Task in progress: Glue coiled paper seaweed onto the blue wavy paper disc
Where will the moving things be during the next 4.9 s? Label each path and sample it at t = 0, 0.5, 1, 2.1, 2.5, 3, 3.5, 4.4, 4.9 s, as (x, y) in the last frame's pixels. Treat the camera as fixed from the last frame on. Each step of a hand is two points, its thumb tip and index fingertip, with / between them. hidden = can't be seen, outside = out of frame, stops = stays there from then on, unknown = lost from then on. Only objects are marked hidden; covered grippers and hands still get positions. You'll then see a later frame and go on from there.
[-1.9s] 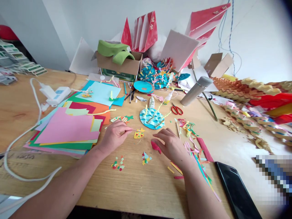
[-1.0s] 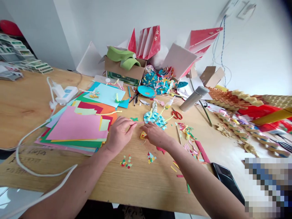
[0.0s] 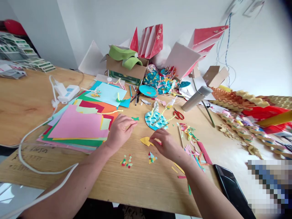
pink paper fish: hidden (145, 130) (133, 138) (128, 141) stops
orange paper fish: (131, 120) (131, 120) (131, 120) (131, 120) (131, 120) (131, 120) (131, 120) (135, 117) (137, 116)
left hand: (136, 124)/(138, 124) (133, 125)/(143, 120) (125, 115)/(128, 105) (118, 111)/(117, 102) (120, 112)/(120, 103) (123, 115)/(123, 104) (121, 112)/(119, 103) (118, 111)/(115, 103) (121, 114)/(120, 105)
right hand: (151, 138)/(151, 141) (148, 132)/(148, 126) (138, 139)/(136, 135) (128, 134)/(128, 134) (122, 132)/(122, 133) (158, 135)/(158, 137) (199, 130)/(196, 130) (135, 123)/(134, 123) (141, 118)/(140, 120)

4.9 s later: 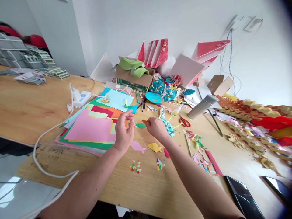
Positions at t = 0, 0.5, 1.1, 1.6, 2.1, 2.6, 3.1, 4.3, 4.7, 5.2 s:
orange paper fish: (145, 122) (138, 132) hidden hidden (138, 134) (141, 135) (142, 137) stops
dark green paper fish: (141, 126) (141, 126) (141, 126) (141, 126) (141, 126) (141, 126) (140, 125) (172, 138) (171, 145) hidden
left hand: (133, 119)/(132, 111) (133, 120)/(134, 113) (133, 120)/(134, 113) (133, 119)/(134, 113) (133, 120)/(135, 113) (133, 120)/(135, 114) (133, 119)/(134, 114) (139, 123)/(140, 118) (142, 128)/(145, 126) (130, 117)/(127, 110)
right hand: (149, 124)/(147, 126) (144, 132)/(143, 134) (135, 131)/(138, 130) (145, 131)/(145, 133) (147, 130)/(146, 133) (145, 137)/(139, 137) (143, 129)/(141, 126) (175, 134)/(170, 136) (174, 143)/(169, 142) (162, 139)/(161, 140)

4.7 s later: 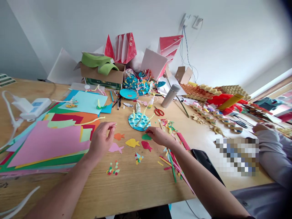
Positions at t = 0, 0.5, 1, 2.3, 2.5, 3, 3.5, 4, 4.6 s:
pale green paper fish: (106, 125) (106, 125) (101, 125) (112, 130) (113, 130) (118, 129) stops
white glue bottle: (138, 108) (138, 108) (138, 108) (138, 108) (138, 108) (138, 108) (138, 108) (138, 108) (145, 93)
left hand: (113, 128)/(116, 125) (95, 120)/(90, 112) (92, 119)/(88, 112) (94, 120)/(93, 113) (102, 124)/(106, 119) (112, 133)/(119, 130) (116, 132)/(122, 128) (117, 133)/(124, 127) (115, 132)/(121, 126)
right hand: (149, 134)/(145, 134) (136, 134)/(136, 135) (111, 127)/(107, 125) (118, 128)/(115, 128) (122, 131)/(117, 133) (130, 127)/(126, 128) (165, 103)/(163, 106) (139, 102)/(144, 105) (142, 97)/(144, 98)

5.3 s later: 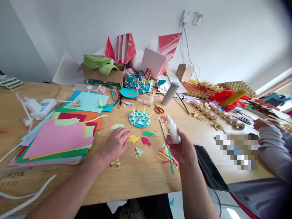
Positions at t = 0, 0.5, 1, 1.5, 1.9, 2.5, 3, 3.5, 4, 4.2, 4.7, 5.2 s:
white glue bottle: (173, 130) (170, 138) (165, 125) (164, 128) (159, 132) (156, 132) stops
left hand: (128, 138)/(133, 135) (146, 150)/(147, 145) (150, 152)/(148, 145) (150, 153)/(148, 145) stops
right hand: (178, 129)/(175, 130) (176, 140)/(177, 138) (172, 121)/(170, 123) (161, 128)/(164, 128) (154, 134)/(157, 131) (151, 135)/(155, 134) stops

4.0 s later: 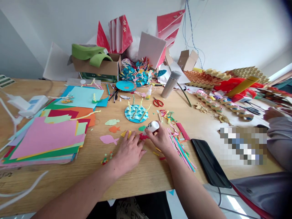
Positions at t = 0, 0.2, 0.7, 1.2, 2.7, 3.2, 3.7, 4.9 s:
white glue bottle: (152, 127) (152, 127) (153, 127) (153, 128) (163, 121) (158, 117) (154, 119) (165, 117)
left hand: (145, 150)/(144, 140) (145, 150)/(145, 140) (145, 150)/(145, 141) (145, 150)/(145, 141) (146, 141)/(146, 137) (148, 138)/(145, 130) (150, 139)/(146, 134) (145, 131)/(144, 127)
right hand: (147, 130)/(151, 129) (147, 130)/(151, 130) (146, 130)/(150, 130) (147, 131)/(150, 130) (157, 119)/(161, 120) (152, 119)/(156, 120) (149, 122)/(154, 122) (160, 115)/(162, 117)

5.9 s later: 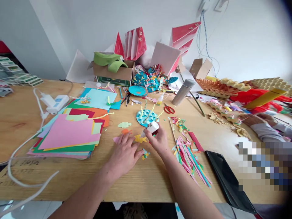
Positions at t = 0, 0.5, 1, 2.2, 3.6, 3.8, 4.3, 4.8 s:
white glue bottle: (152, 128) (149, 129) (149, 129) (141, 125) (127, 130) (128, 129) (138, 124) (136, 124)
left hand: (144, 151)/(141, 145) (144, 151)/(141, 145) (143, 151)/(140, 146) (120, 156)/(121, 147) (123, 157)/(122, 146) (123, 157)/(122, 146) (122, 157)/(122, 146) (131, 144)/(128, 140)
right hand: (146, 130)/(149, 130) (143, 132)/(148, 132) (143, 132)/(148, 132) (137, 123)/(140, 125) (121, 133)/(126, 133) (122, 133)/(126, 133) (132, 124)/(136, 125) (130, 124)/(136, 126)

